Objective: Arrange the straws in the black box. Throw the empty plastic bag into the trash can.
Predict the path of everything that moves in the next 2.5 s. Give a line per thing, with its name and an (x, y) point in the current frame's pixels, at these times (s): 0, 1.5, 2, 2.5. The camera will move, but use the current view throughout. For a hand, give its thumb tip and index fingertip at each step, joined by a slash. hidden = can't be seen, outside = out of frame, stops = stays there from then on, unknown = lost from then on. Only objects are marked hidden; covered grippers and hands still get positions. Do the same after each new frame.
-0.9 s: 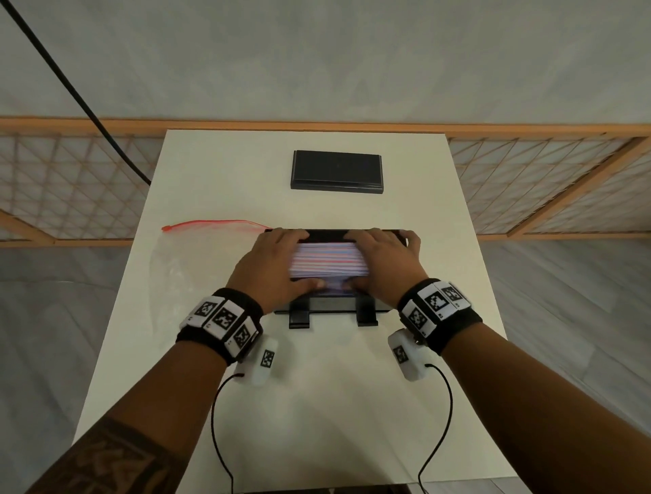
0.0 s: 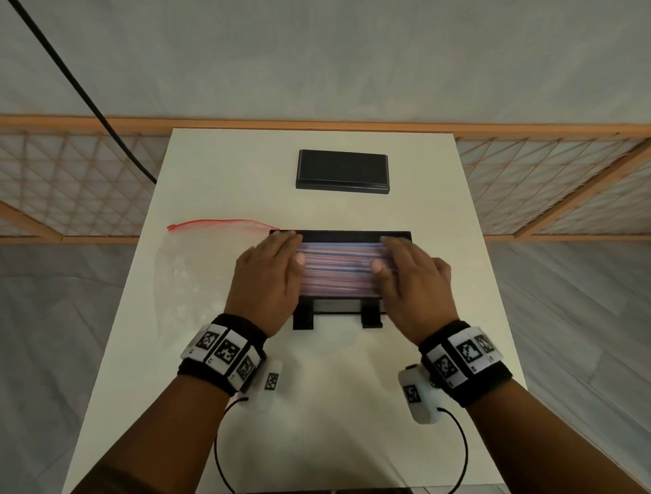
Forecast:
clear plastic bag with red zip: (209, 280) (196, 279) (29, 301) outside
left hand: (301, 255)/(301, 238) (235, 321)/(206, 269) (39, 325)/(57, 301) outside
right hand: (377, 262)/(382, 240) (283, 302)/(280, 272) (40, 354)/(79, 305) outside

